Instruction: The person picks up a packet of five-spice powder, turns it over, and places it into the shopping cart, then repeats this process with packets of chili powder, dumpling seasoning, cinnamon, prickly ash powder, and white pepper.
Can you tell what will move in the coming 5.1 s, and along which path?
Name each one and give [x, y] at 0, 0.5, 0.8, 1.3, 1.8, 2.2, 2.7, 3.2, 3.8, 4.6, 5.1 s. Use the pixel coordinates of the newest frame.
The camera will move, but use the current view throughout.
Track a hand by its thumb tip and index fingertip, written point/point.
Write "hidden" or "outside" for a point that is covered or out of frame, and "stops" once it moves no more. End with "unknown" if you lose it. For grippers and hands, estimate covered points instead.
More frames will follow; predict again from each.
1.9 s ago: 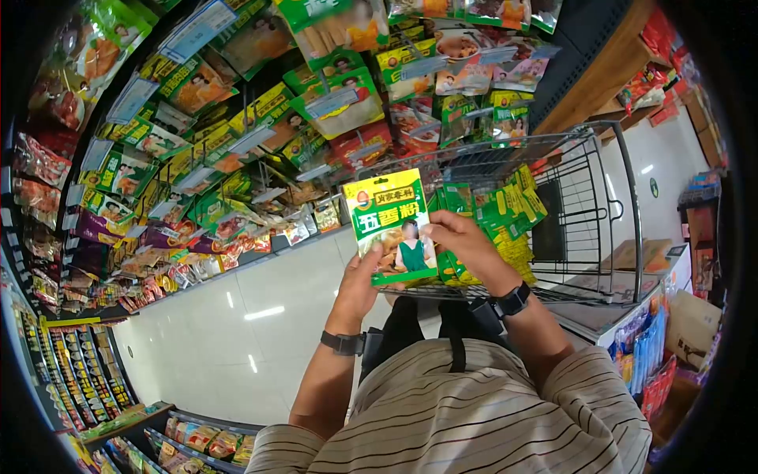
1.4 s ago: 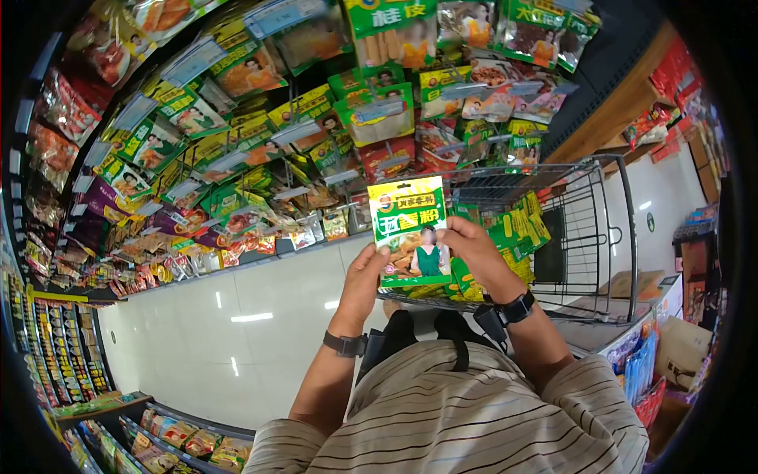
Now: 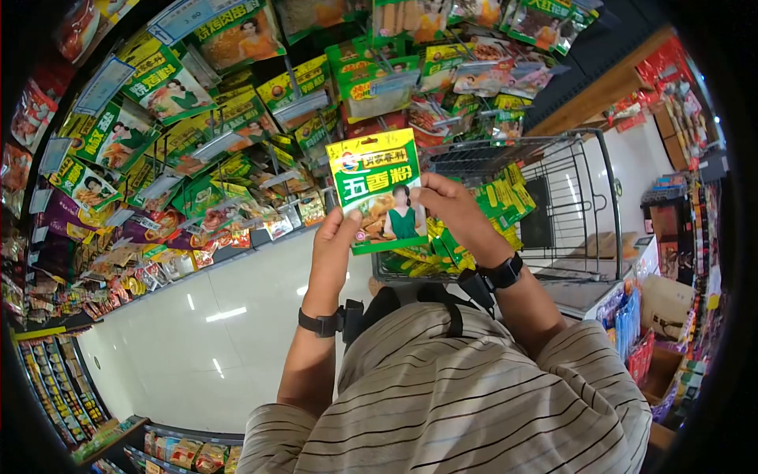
green and yellow five-spice powder packet: [378, 192] [401, 198] [419, 196] [503, 162] [618, 125] [670, 65] hidden hidden hidden hidden hidden
left hand: [357, 211]/[365, 205] [379, 223]/[383, 213] [397, 219]/[399, 204] [481, 179]/[480, 163] [612, 129]/[600, 115] [672, 53]/[655, 59] unknown
right hand: [415, 189]/[407, 193] [443, 203]/[431, 203] [454, 201]/[445, 203] [537, 174]/[524, 175] [634, 147]/[625, 146] [691, 94]/[679, 87] unknown

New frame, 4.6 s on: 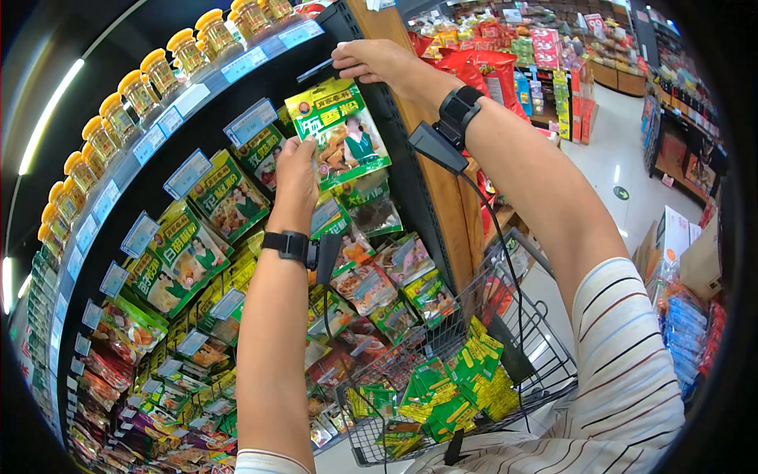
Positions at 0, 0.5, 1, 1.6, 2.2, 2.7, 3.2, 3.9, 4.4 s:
green and yellow chili powder packet: hidden hidden hidden [392, 435] [392, 435] [395, 430] [389, 436] [330, 435] [300, 429]
left hand: [311, 135]/[314, 134] [314, 125]/[316, 127] [313, 132]/[312, 133] [315, 368]/[326, 363] [367, 439]/[370, 437] [390, 437]/[392, 436] [385, 430]/[388, 429] [328, 448]/[324, 441] [301, 451]/[289, 433]
right hand: [340, 46]/[333, 59] [340, 51]/[334, 60] [343, 74]/[339, 82] [399, 325]/[386, 329] [395, 401]/[393, 405] [401, 408]/[400, 412] [395, 416]/[393, 419] [345, 438]/[347, 433] [304, 421]/[310, 423]

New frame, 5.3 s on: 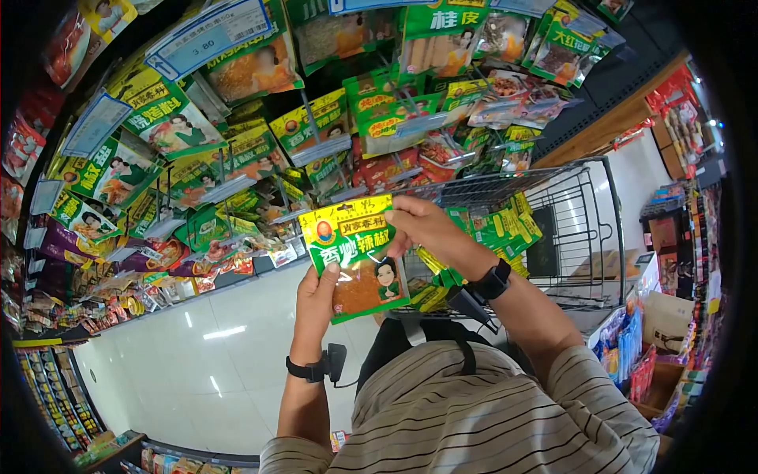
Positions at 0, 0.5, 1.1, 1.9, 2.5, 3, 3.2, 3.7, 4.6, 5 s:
green and yellow chili powder packet: [354, 258] [337, 247] [336, 242] [323, 220] [323, 217] [307, 259] [306, 262] [313, 270] [326, 274] [332, 265]
left hand: [335, 266]/[341, 264] [317, 256]/[321, 248] [316, 250]/[322, 244] [303, 230]/[310, 224] [302, 227]/[309, 222] [321, 249]/[353, 248] [319, 254]/[349, 242] [328, 259]/[354, 247] [334, 265]/[369, 257] [323, 264]/[357, 266]
right hand: [390, 215]/[386, 223] [379, 205]/[367, 203] [378, 206]/[369, 205] [377, 192]/[368, 185] [370, 180]/[361, 168] [350, 284]/[331, 284] [357, 313]/[335, 306] [369, 320]/[346, 306] [387, 324]/[363, 302] [379, 283]/[362, 267]

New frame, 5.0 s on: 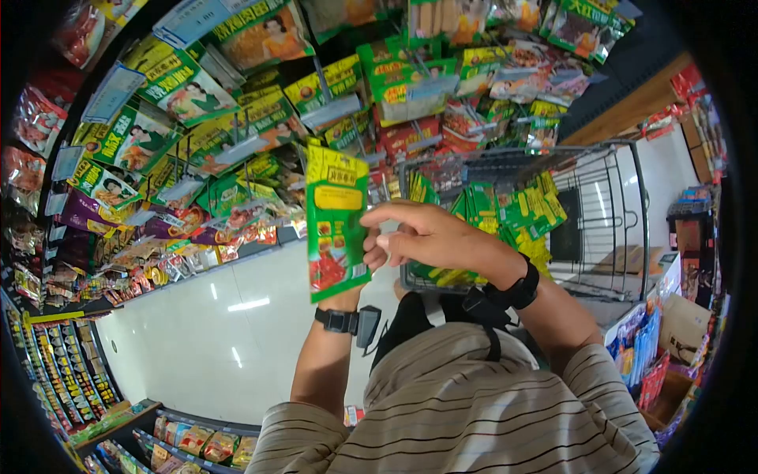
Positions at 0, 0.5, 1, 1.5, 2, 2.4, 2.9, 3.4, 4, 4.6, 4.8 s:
green and yellow chili powder packet: [336, 222] [322, 217] [322, 191] [339, 138] [337, 122] [335, 101] [330, 96] [349, 93] hidden hidden hidden
left hand: [331, 223]/[365, 227] [290, 226]/[302, 228] [297, 199]/[304, 194] [311, 157]/[313, 146] [312, 145]/[312, 134] [306, 117]/[310, 116] [310, 109]/[302, 106] [380, 183]/[376, 180] [453, 272]/[441, 267] [451, 241]/[442, 240] [432, 208]/[420, 199]
right hand: [381, 240]/[366, 225] [368, 126]/[363, 107] [347, 113]/[344, 114] [351, 122]/[343, 111] [351, 119]/[342, 110] [383, 142]/[375, 125] [441, 176]/[431, 161] [531, 205]/[520, 197] [555, 235]/[545, 232] [560, 240]/[549, 240] [559, 239]/[550, 241]

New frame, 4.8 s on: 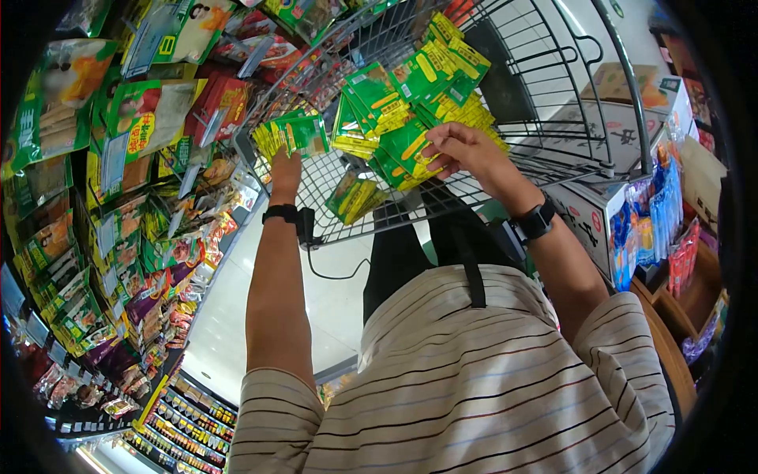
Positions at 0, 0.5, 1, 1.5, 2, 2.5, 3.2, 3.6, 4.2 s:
green and yellow dumpling seasoning packet: [298, 135] [296, 135] [294, 136] [305, 172] [233, 245] [150, 324] [112, 370] [107, 370] [118, 386]
left hand: [297, 149]/[285, 145] [289, 141]/[277, 145] [301, 143]/[295, 148] [260, 185]/[288, 180] [198, 319]/[210, 286] [164, 372]/[158, 347] [140, 410]/[133, 392] [126, 408]/[108, 381] [124, 410]/[113, 402]
right hand: [439, 138]/[430, 141] [436, 132]/[430, 140] [434, 144]/[426, 148] [337, 203]/[325, 159] [223, 313]/[199, 269] [163, 385]/[150, 358] [127, 425]/[123, 400] [182, 462]/[149, 455] [197, 439]/[176, 446]

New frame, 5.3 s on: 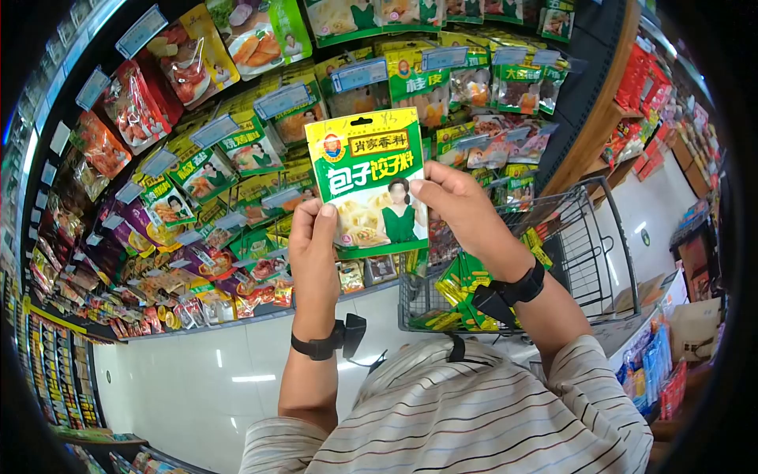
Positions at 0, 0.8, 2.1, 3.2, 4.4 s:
green and yellow dumpling seasoning packet: [368, 184] [373, 146] [355, 47] outside hidden
left hand: [326, 206]/[332, 205] [329, 173]/[332, 178] [313, 40]/[317, 55] outside/[321, 1] [428, 229]/[426, 231]
right hand: [414, 184]/[403, 190] [425, 149]/[410, 153] outside outside [557, 196]/[545, 192]

